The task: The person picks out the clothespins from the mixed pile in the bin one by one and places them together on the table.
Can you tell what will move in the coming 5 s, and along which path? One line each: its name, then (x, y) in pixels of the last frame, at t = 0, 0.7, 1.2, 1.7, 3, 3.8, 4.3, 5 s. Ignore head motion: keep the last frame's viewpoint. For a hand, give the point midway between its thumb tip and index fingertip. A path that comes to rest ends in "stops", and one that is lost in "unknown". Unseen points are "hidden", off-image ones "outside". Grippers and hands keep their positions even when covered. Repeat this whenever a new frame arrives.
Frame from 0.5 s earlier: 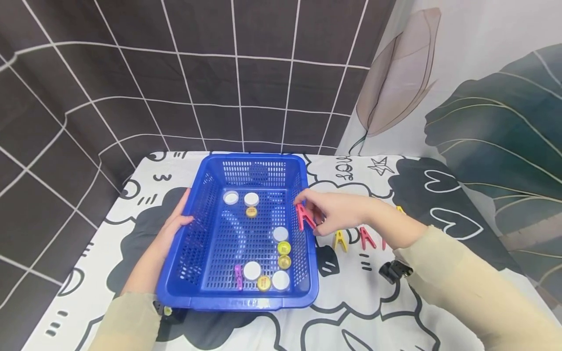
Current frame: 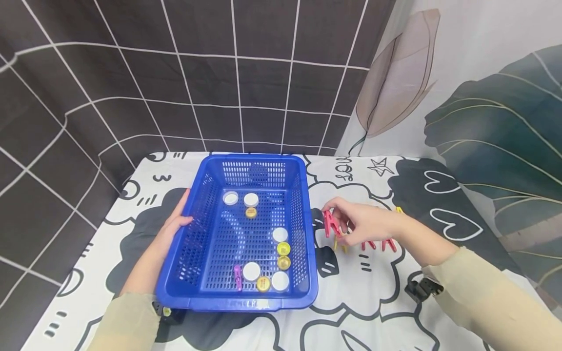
red clothespin: (331, 223) (345, 253) (342, 266) (343, 268) (343, 271) (343, 271) (343, 271) hidden
right hand: (337, 226) (350, 260) (348, 271) (347, 273) (322, 226) (277, 228) (253, 230) (226, 240)

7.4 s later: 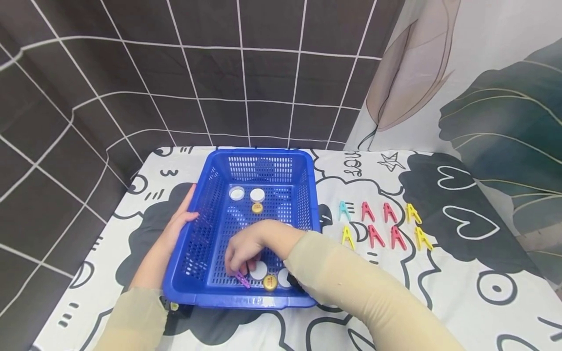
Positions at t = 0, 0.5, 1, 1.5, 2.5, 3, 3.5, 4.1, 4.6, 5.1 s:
purple clothespin: (242, 280) (240, 287) (217, 261) (225, 233) (223, 228) stops
right hand: (235, 277) (233, 282) (227, 266) (232, 240) (231, 233) (227, 230) stops

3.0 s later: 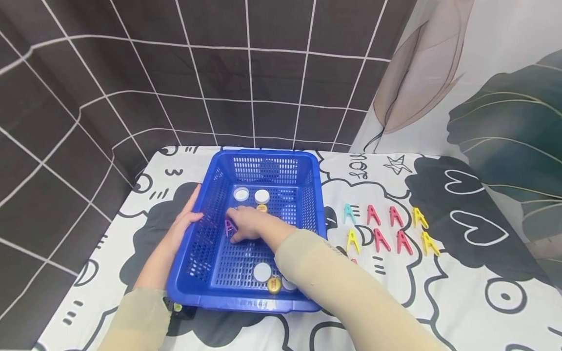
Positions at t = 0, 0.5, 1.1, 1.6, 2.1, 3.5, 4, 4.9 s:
purple clothespin: (230, 227) (231, 230) (231, 230) (231, 229) (231, 228) (238, 211) (268, 201) (344, 217)
right hand: (231, 231) (232, 230) (229, 232) (229, 233) (231, 232) (237, 217) (267, 205) (342, 221)

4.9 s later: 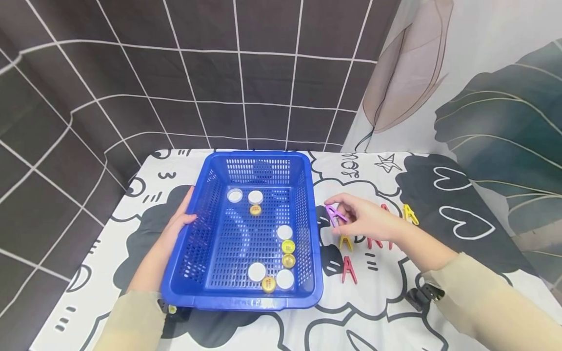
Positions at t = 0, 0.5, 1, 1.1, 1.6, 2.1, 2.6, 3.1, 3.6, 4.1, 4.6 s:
purple clothespin: (335, 214) (369, 235) (376, 257) (377, 260) (380, 265) stops
right hand: (333, 219) (368, 240) (374, 261) (374, 264) (379, 269) (379, 272) (380, 273) (381, 267) (388, 254) (407, 227) unknown

